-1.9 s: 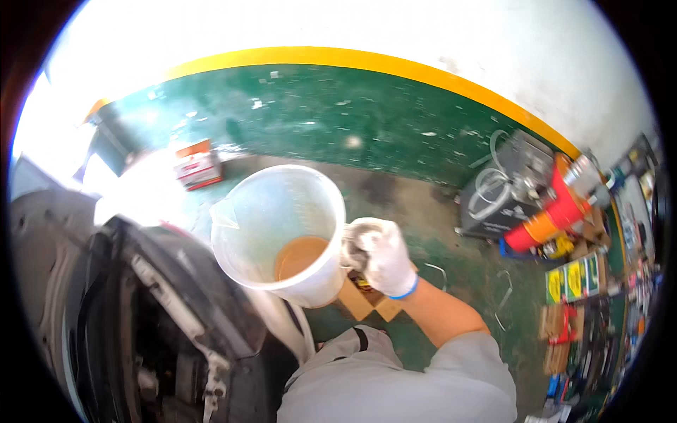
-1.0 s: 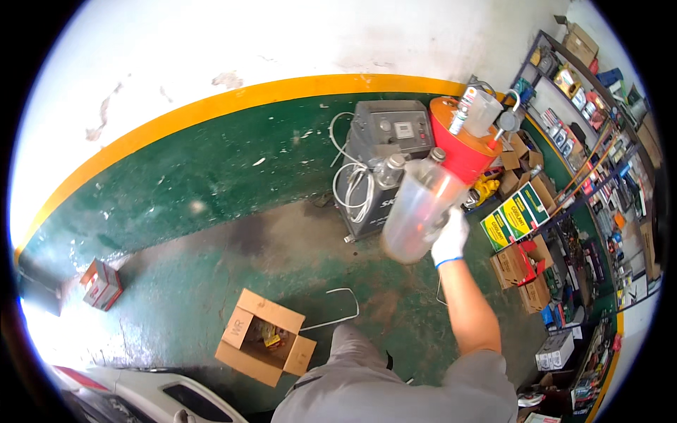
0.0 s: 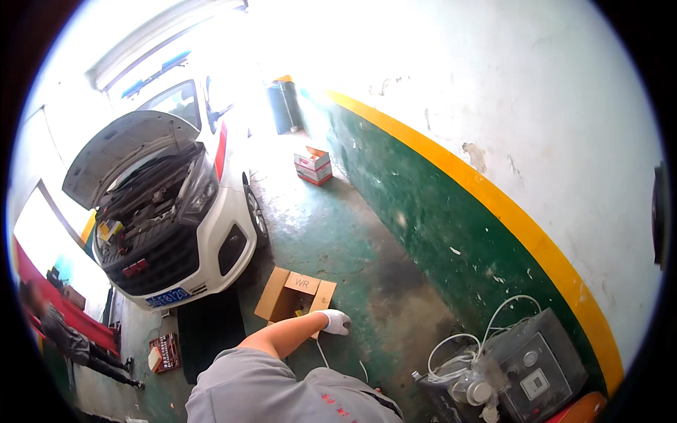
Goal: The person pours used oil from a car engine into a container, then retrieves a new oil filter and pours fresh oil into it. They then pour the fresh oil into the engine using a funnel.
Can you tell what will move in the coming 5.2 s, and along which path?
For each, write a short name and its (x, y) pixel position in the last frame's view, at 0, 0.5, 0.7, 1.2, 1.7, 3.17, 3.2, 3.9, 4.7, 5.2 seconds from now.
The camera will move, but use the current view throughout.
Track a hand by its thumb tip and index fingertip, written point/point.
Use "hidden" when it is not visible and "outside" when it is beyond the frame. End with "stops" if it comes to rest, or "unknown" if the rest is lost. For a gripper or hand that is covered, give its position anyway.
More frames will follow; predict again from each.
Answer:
left hand: (346, 334)/(348, 327) (344, 344)/(345, 337) (342, 345)/(343, 339) (342, 368)/(343, 361) (297, 403)/(298, 397) outside outside (116, 386)/(118, 387) (106, 346)/(108, 348) (105, 325)/(108, 325)
right hand: (570, 330)/(569, 332) (550, 307)/(549, 311) (548, 303)/(547, 308) (523, 313)/(521, 318) (370, 375)/(373, 378) (142, 379)/(145, 378) (143, 379)/(147, 378) (151, 365)/(158, 366) (159, 380)/(163, 382) (142, 364)/(149, 367)

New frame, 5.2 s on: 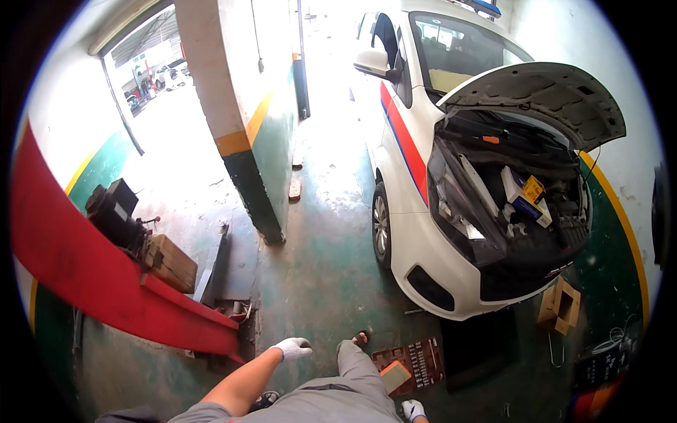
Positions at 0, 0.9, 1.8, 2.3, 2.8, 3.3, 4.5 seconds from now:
left hand: (311, 352)/(308, 347) (347, 254)/(347, 250) (472, 183)/(473, 175) (470, 183)/(466, 178) (472, 185)/(462, 182) (464, 177)/(458, 175) (499, 188)/(480, 188)
right hand: (401, 400)/(404, 399) (403, 396)/(403, 402) (358, 404)/(360, 402) (389, 400)/(392, 403) (465, 372)/(465, 376) (478, 374)/(478, 375) (538, 245)/(542, 233)

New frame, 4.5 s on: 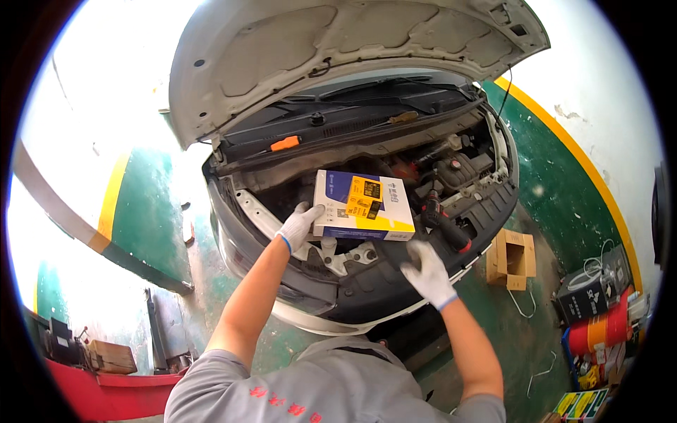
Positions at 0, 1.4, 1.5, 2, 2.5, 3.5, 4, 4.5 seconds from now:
flat blue and white box: (363, 207) (230, 340) (228, 335) (252, 331) stops
small yellow oil filter box: (365, 198) (334, 271) (324, 272) (336, 288) (357, 333) (481, 363) (518, 390) (552, 377)
left hand: (321, 207)/(309, 205) (230, 353)/(234, 352) (229, 349)/(235, 347) (272, 311)/(267, 297) (348, 358)/(365, 301) (471, 385)/(480, 336) (499, 403)/(524, 372) (539, 387)/(555, 366)
right hand: (406, 268)/(413, 246) (359, 277)/(357, 260) (350, 279)/(350, 259) (345, 314)/(357, 267) (350, 354)/(389, 308) (454, 376)/(486, 365) (504, 408)/(517, 399) (544, 387)/(556, 383)

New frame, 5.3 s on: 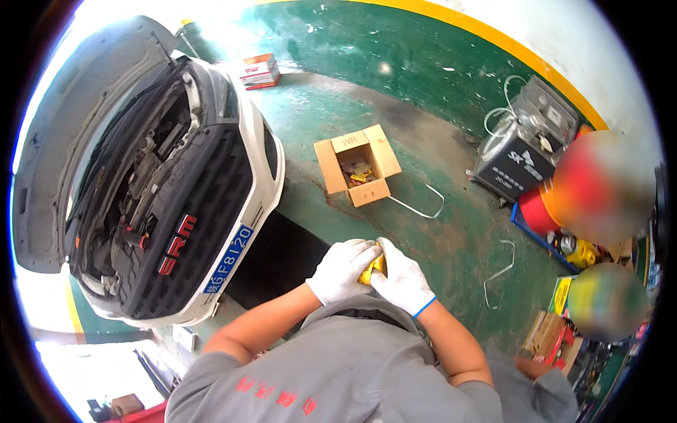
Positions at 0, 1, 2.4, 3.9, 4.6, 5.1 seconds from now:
small yellow oil filter box: (371, 270) (313, 230) (281, 221) (344, 180) (361, 157) (361, 157)
black cylindrical oil filter: hidden hidden (273, 194) (419, 144) (369, 148) (318, 183)
clear plastic filter seal film: hidden hidden hidden (417, 145) (369, 147) (318, 183)
left hand: (373, 278)/(378, 251) (323, 231)/(295, 216) (290, 210)/(251, 209) (348, 173)/(331, 164) (383, 153)/(363, 129) (337, 183)/(309, 176)
right hand: (376, 272)/(385, 240) (316, 236)/(300, 195) (303, 185)/(298, 183) (434, 132)/(415, 136) (366, 141)/(354, 154) (321, 181)/(306, 184)

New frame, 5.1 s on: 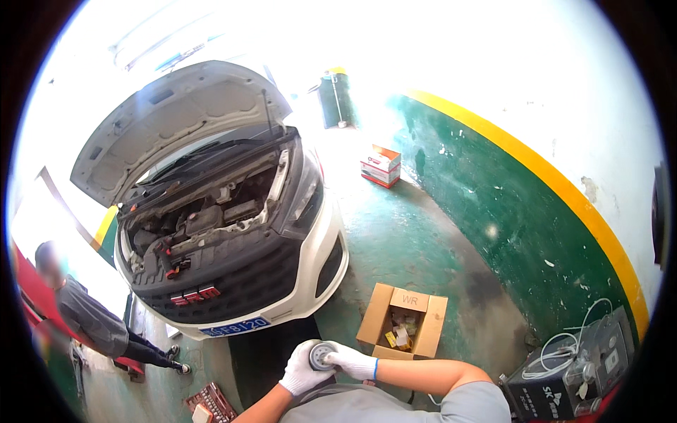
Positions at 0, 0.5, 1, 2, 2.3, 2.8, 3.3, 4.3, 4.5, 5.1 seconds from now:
black cylindrical oil filter: (322, 357) (334, 352) (339, 347) (321, 354) (304, 347) (323, 356) (322, 365) (304, 364) (312, 370) outside
clear plastic filter seal film: (322, 357) (334, 352) (339, 347) (321, 353) (304, 347) (324, 355) (323, 364) (326, 358) (314, 367) (352, 410)
left hand: (335, 370)/(320, 346) (344, 364)/(333, 339) (351, 362)/(339, 334) (332, 370)/(319, 338) (314, 361)/(302, 334) (331, 370)/(326, 341) (333, 377)/(327, 352) (315, 372)/(287, 345) (314, 377)/(289, 350) outside/(336, 413)
right hand: (324, 359)/(315, 348) (335, 351)/(326, 342) (340, 346)/(331, 340) (336, 348)/(331, 352) (355, 343)/(350, 343) (343, 351)/(333, 343) (333, 353)/(325, 340) (326, 360)/(322, 360) (332, 361)/(326, 365) (373, 419)/(368, 417)

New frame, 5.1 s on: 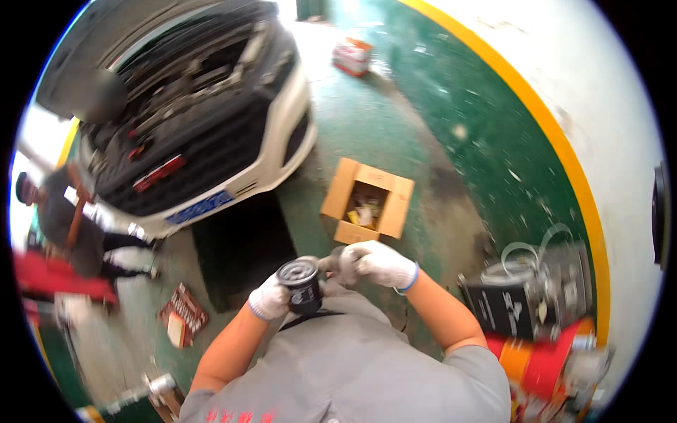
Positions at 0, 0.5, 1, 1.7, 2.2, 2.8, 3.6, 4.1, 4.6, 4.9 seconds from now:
black cylindrical oil filter: (301, 283) (333, 346) (427, 384) (506, 379) (544, 361) (559, 346) (555, 343) (590, 352) (593, 366) (591, 366)
clear plastic filter seal film: (332, 264) (359, 335) (440, 369) (518, 366) (553, 359) hidden hidden hidden (602, 371) (603, 368)
left hand: (292, 287)/(315, 268) (334, 364)/(343, 336) (423, 399)/(444, 373) (503, 391)/(513, 376) (537, 375)/(549, 357) (563, 352)/(558, 337) (557, 351)/(556, 339) (586, 364)/(594, 346) (587, 378)/(596, 358) (585, 379)/(595, 357)
right hand: (356, 274)/(350, 273) (372, 340)/(362, 333) (443, 377)/(444, 373) (505, 381)/(509, 376) (551, 368)/(552, 370) (574, 358)/(574, 356) (572, 355)/(571, 352) (600, 375)/(602, 372) stops

